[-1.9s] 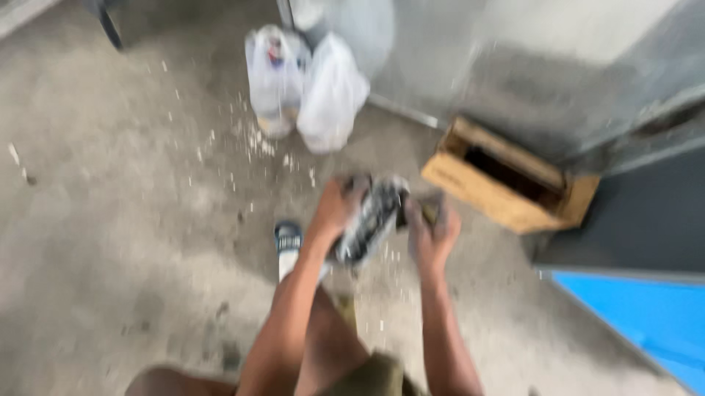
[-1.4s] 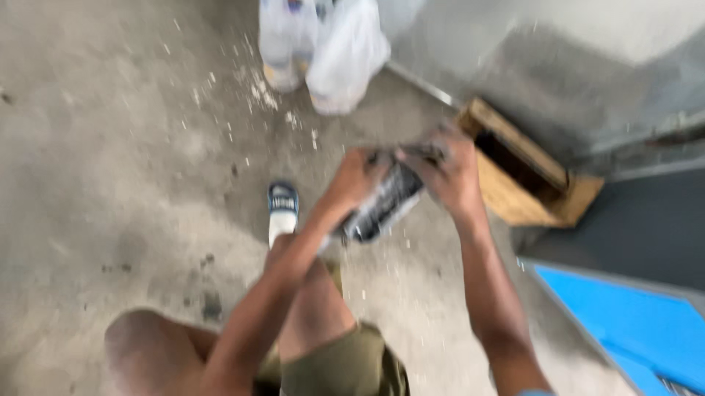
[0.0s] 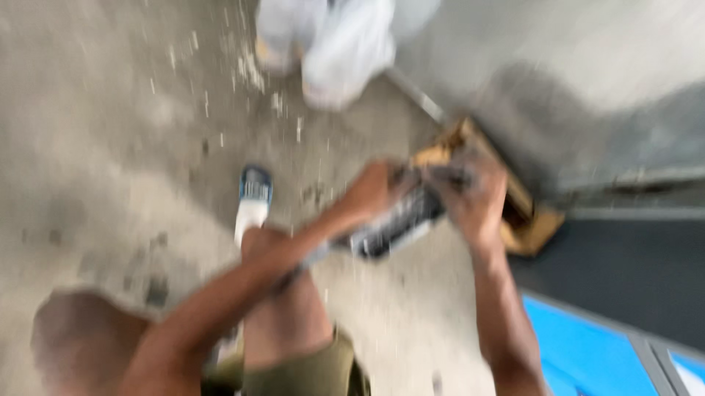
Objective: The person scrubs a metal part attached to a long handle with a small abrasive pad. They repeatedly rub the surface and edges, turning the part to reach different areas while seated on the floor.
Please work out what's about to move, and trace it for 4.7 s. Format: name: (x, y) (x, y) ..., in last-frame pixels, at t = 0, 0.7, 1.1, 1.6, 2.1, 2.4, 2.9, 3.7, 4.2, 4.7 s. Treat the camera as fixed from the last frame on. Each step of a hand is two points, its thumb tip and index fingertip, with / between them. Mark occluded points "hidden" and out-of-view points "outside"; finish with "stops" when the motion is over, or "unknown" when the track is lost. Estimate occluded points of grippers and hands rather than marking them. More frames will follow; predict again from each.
long black bar with grey metal end: (394, 222) (390, 226) (388, 232) (388, 234) (389, 230) (388, 223) (384, 220) (380, 227) stops
folded sandpaper pad: (446, 175) (439, 177) (444, 193) (460, 220) (444, 194) (450, 191) (453, 243) (392, 242) (443, 204) (376, 273)
left hand: (407, 179)/(396, 191) (413, 187)/(411, 192) (399, 192)/(399, 202) (412, 189)/(413, 187) (402, 189)/(399, 198) (408, 187)/(403, 185) (385, 174)/(384, 193) (247, 221)/(271, 207) (182, 258)/(207, 242) (292, 323)/(300, 295)
right hand: (433, 184)/(444, 178) (428, 188)/(430, 175) (425, 192)/(436, 186) (433, 203)/(448, 206) (428, 202)/(438, 199) (425, 191)/(435, 186) (442, 229)/(462, 220) (412, 227)/(405, 215) (467, 201)/(472, 167) (376, 275)/(381, 256)

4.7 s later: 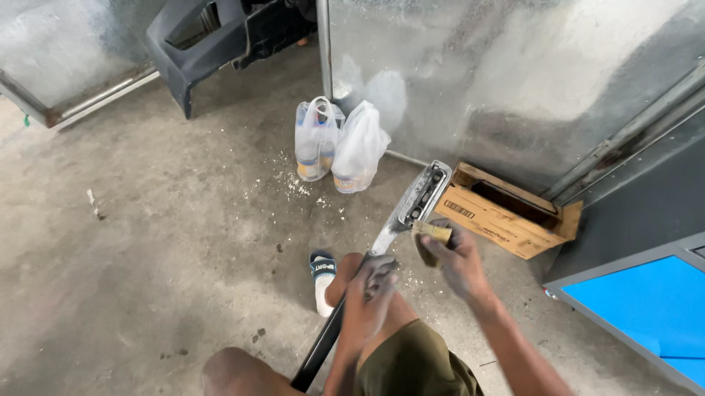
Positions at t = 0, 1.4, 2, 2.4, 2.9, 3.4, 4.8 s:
long black bar with grey metal end: (421, 198) (421, 198) (419, 201) (412, 204) (410, 215) (420, 210) (416, 216)
folded sandpaper pad: (432, 238) (311, 320) (360, 260) (381, 201) (380, 227) (413, 178) (413, 186)
left hand: (387, 277)/(386, 262) (301, 315)/(297, 311) (370, 258)/(358, 240) (394, 202)/(390, 195) (387, 227)/(384, 218) (420, 180)/(410, 174) (421, 176)/(413, 178)
right hand: (432, 236)/(431, 226) (370, 209)/(348, 172) (468, 175)/(473, 161) (444, 172)/(429, 169) (445, 186)/(425, 180) (449, 182)/(429, 177) (444, 190)/(424, 186)

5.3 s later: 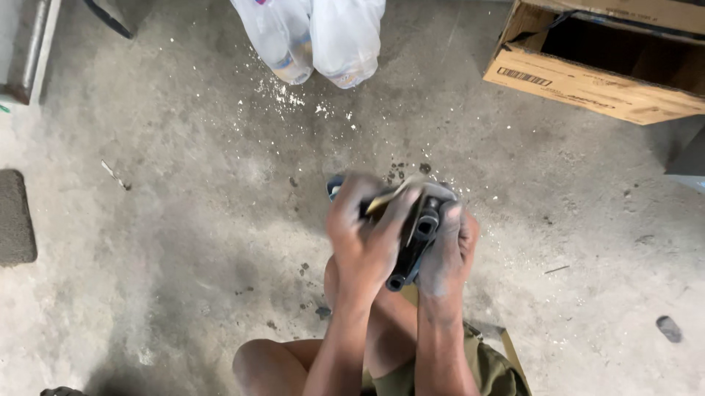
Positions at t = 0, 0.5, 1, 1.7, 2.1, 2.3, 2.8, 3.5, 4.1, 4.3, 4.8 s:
long black bar with grey metal end: (420, 231) (416, 248) (420, 231) (413, 240) (418, 232) (411, 226) (413, 231) (410, 220) (412, 230) (414, 220) (417, 238)
folded sandpaper pad: (386, 204) (409, 197) (384, 230) (397, 207) (389, 210) (384, 259) (385, 215) (390, 251) (382, 208) (394, 246) (396, 205)
left hand: (406, 201)/(392, 209) (407, 200)/(390, 208) (404, 204)/(388, 217) (396, 210)/(380, 218) (398, 210)/(383, 216) (393, 224)/(373, 234) (403, 202)/(380, 215) (394, 207)/(376, 224) (405, 199)/(379, 219) (400, 197)/(373, 215) (407, 203)/(385, 212)
right hand: (457, 208)/(423, 193) (455, 208)/(420, 196) (458, 208)/(425, 190) (451, 206)/(416, 194) (455, 203)/(421, 187) (454, 207)/(422, 189) (450, 208)/(416, 191) (443, 212)/(415, 192) (448, 204)/(418, 188) (446, 211)/(417, 192) (453, 213)/(421, 212)

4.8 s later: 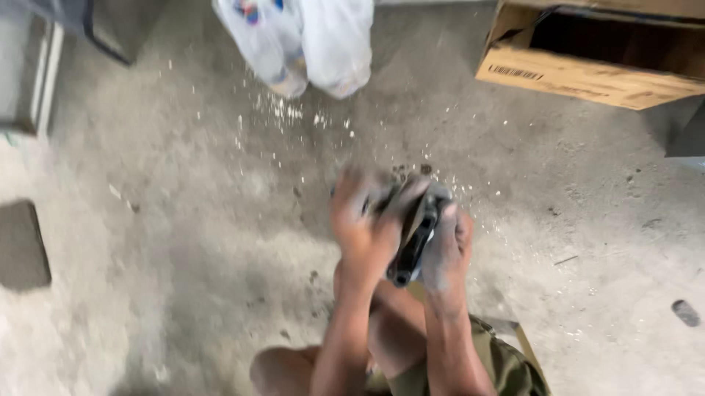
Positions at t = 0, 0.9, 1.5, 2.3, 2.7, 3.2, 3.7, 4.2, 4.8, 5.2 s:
long black bar with grey metal end: (420, 232) (415, 235) (412, 221) (412, 223) (415, 219) (400, 223) (432, 204) (461, 171) (454, 164) (440, 177)
folded sandpaper pad: (397, 200) (413, 184) (384, 255) (382, 265) (383, 241) (370, 271) (326, 330) (319, 342) (311, 335) (318, 322)
left hand: (407, 198)/(387, 208) (395, 196)/(384, 201) (400, 221)/(377, 234) (392, 230)/(370, 253) (400, 206)/(385, 213) (366, 250)/(355, 269) (315, 320)/(322, 329) (303, 336)/(313, 337) (299, 334)/(308, 334) (307, 321)/(307, 314)
right hand: (453, 206)/(422, 207) (447, 199)/(417, 200) (459, 201)/(427, 187) (456, 205)/(427, 187) (452, 207)/(424, 194) (446, 198)/(416, 186) (442, 246)/(429, 196) (406, 235)/(419, 207) (395, 227)/(413, 195) (435, 224)/(455, 187)

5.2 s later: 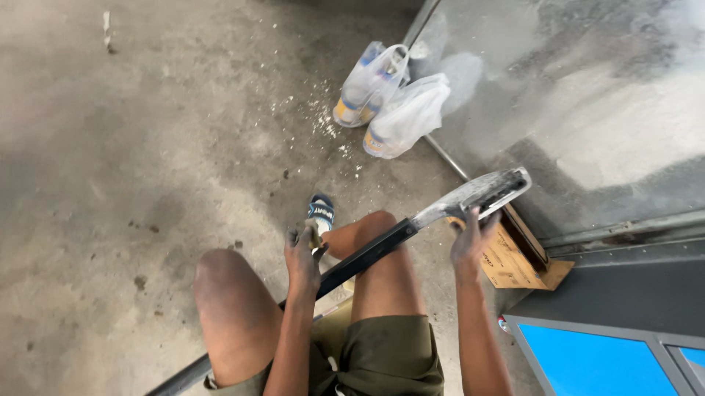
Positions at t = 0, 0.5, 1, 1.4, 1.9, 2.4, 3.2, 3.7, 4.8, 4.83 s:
long black bar with grey metal end: (479, 196) (465, 191) (457, 177) (460, 192) (454, 187) (451, 198) (469, 226) (469, 238) (453, 230) (448, 228)
folded sandpaper pad: (312, 235) (319, 240) (322, 237) (318, 237) (328, 224) (437, 185) (496, 188) (499, 196) (472, 204) (470, 204)
left hand: (307, 227)/(307, 224) (318, 223)/(318, 220) (330, 220)/(325, 219) (327, 223)/(322, 224) (334, 216)/(330, 211) (451, 189)/(446, 181) (488, 196)/(492, 184) (487, 205)/(495, 193) (470, 212)/(476, 200) (468, 212)/(474, 200)
right hand: (472, 210)/(484, 204) (495, 231)/(482, 228) (497, 145)/(492, 161) (488, 196)/(490, 186) (498, 185)/(484, 171) (493, 193)/(478, 176) (494, 223)/(474, 207) (488, 235)/(471, 218) stops

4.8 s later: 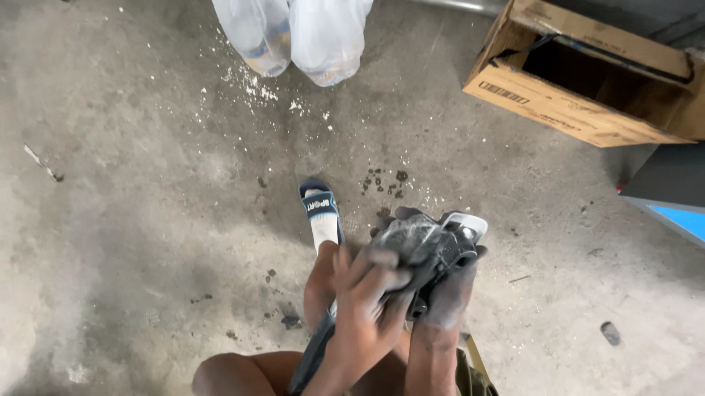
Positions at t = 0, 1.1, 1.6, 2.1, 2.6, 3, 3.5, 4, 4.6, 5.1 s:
long black bar with grey metal end: (430, 250) (421, 249) (422, 251) (436, 246) (444, 239) (461, 228) (438, 242) (424, 244) (432, 236) (442, 232)
folded sandpaper pad: (410, 275) (390, 318) (378, 316) (415, 287) (448, 279) (451, 256) (411, 298) (388, 309) (399, 284) (414, 248)
left hand: (414, 286)/(410, 273) (386, 334)/(384, 332) (374, 342)/(364, 348) (404, 294)/(404, 270) (428, 287)/(434, 264) (428, 273)/(426, 259) (413, 289)/(404, 286) (400, 291)/(386, 284) (409, 271)/(378, 258) (420, 252)/(408, 246)
right hand: (482, 260)/(445, 227) (491, 255)/(432, 212) (491, 257)/(437, 208) (496, 259)/(449, 215) (494, 257)/(450, 223) (508, 252)/(471, 213) (507, 250)/(466, 203) (503, 240)/(455, 196) (500, 239)/(448, 198) (490, 237)/(439, 197)

